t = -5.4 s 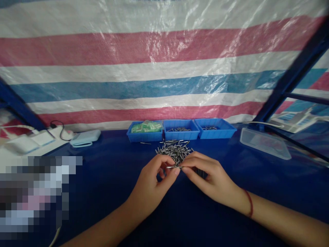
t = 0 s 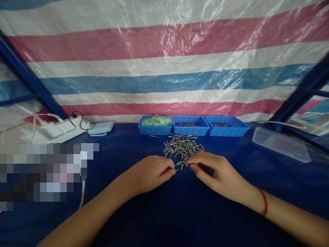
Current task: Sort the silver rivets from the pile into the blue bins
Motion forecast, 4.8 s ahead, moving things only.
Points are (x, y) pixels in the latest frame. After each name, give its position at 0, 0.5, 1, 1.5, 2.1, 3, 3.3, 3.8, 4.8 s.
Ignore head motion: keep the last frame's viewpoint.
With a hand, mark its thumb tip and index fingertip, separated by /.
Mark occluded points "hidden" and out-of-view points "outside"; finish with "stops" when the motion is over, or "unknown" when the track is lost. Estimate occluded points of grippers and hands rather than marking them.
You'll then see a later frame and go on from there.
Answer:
silver rivet: (176, 170) (188, 166) (188, 167) (185, 162) (190, 157) hidden hidden hidden hidden
silver rivet: hidden hidden hidden hidden hidden (179, 164) (178, 164) (187, 166) (187, 163)
left hand: (174, 171)/(174, 177) (187, 167)/(185, 175) (190, 171)/(190, 175) (186, 165)/(186, 165) (187, 166)/(186, 158) (177, 165)/(176, 166) (175, 162)/(175, 164) (186, 181)/(181, 172) (187, 167)/(189, 161)
right hand: (193, 166)/(185, 165) (190, 168)/(187, 167) (192, 167)/(189, 169) (196, 165)/(191, 165) (197, 156)/(195, 160) (201, 145)/(199, 137) (195, 156)/(191, 151) (190, 170)/(185, 169) (189, 173)/(187, 177)

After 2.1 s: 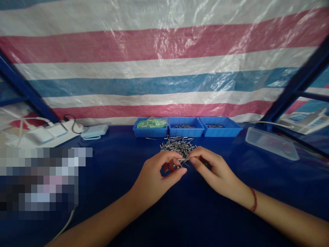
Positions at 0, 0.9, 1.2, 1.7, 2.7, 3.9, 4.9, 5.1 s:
silver rivet: hidden (175, 167) (174, 166) (183, 168) (182, 166) (184, 160) hidden hidden
left hand: (182, 169)/(181, 161) (173, 168)/(172, 169) (171, 165)/(170, 167) (182, 185)/(177, 175) (183, 170)/(184, 164) (177, 162)/(182, 161) (179, 172)/(180, 174) (175, 169)/(180, 167)
right hand: (192, 158)/(190, 162) (196, 146)/(194, 139) (191, 158)/(186, 153) (186, 173)/(181, 171) (184, 176)/(183, 180) (189, 163)/(184, 163) (199, 145)/(195, 142) (193, 155)/(189, 155)

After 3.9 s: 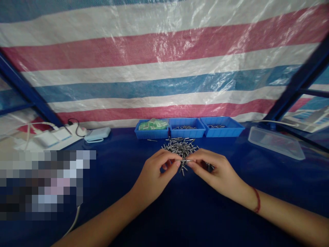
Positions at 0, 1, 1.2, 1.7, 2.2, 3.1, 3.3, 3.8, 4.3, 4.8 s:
silver rivet: hidden hidden (181, 168) (183, 163) (185, 164) (184, 164) (187, 160) hidden hidden hidden
left hand: (178, 163)/(183, 163) (181, 173)/(182, 175) (177, 171)/(182, 168) (180, 167)/(184, 160) (181, 164)/(183, 165) (179, 164)/(183, 164) (179, 164)/(182, 165) (181, 172)/(180, 166) (172, 166)/(171, 169) (173, 163)/(171, 165)
right hand: (190, 165)/(186, 165) (200, 146)/(197, 143) (195, 156)/(190, 156) (189, 168)/(184, 169) (187, 168)/(186, 175) (187, 167)/(184, 170) (190, 164)/(186, 166) (220, 123)/(220, 123) (195, 153)/(191, 153) (189, 165)/(185, 165)

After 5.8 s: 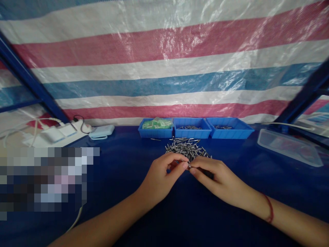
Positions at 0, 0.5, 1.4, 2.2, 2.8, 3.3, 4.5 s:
silver rivet: hidden hidden hidden (190, 174) (184, 165) (189, 166) (195, 163)
left hand: (186, 164)/(189, 163) (185, 164)/(189, 161) (193, 178)/(198, 169) (188, 172)/(185, 172) (189, 169)/(189, 165) (187, 164)/(188, 164) (187, 165)/(189, 165)
right hand: (191, 170)/(192, 178) (192, 169)/(190, 175) (228, 125)/(232, 123) (197, 163)/(192, 163) (192, 172)/(188, 175) (192, 170)/(190, 175) (197, 167)/(194, 167)

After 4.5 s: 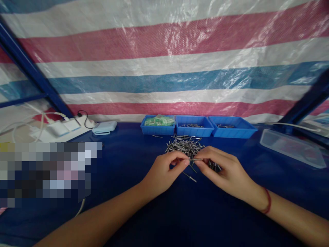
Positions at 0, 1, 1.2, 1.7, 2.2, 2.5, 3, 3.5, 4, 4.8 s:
silver rivet: (191, 178) (192, 167) (191, 165) (191, 163) (191, 163) (190, 162) (194, 157) (198, 163) hidden hidden
silver rivet: hidden hidden hidden hidden hidden hidden (192, 168) (192, 168) (193, 168) (187, 162)
left hand: (188, 161)/(190, 161) (185, 163)/(186, 166) (188, 161)/(190, 164) (189, 162)/(191, 163) (189, 162)/(190, 163) (189, 161)/(191, 162) (186, 159)/(188, 158) (189, 161)/(191, 163) (187, 168)/(195, 167) (185, 162)/(187, 166)
right hand: (199, 163)/(195, 163) (193, 171)/(190, 168) (193, 169)/(188, 169) (191, 168)/(188, 171) (190, 168)/(189, 172) (191, 168)/(187, 170) (197, 160)/(193, 160) (199, 164)/(198, 166) (228, 125)/(228, 120) (194, 167)/(188, 162)

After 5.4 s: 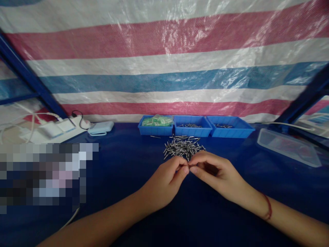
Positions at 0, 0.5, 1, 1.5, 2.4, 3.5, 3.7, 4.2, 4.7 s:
silver rivet: (189, 166) (188, 167) (185, 164) (222, 126) hidden hidden hidden hidden hidden
left hand: (188, 167)/(189, 173) (190, 171)/(190, 177) (187, 167)/(186, 167) (179, 160)/(181, 153) (173, 157)/(173, 153) (179, 165)/(182, 161) (178, 163)/(181, 163) (179, 163)/(181, 163) (174, 161)/(173, 158)
right hand: (192, 168)/(188, 167) (192, 168)/(190, 168) (192, 167)/(189, 167) (227, 124)/(224, 129) (197, 155)/(200, 165) (195, 159)/(198, 170) stops

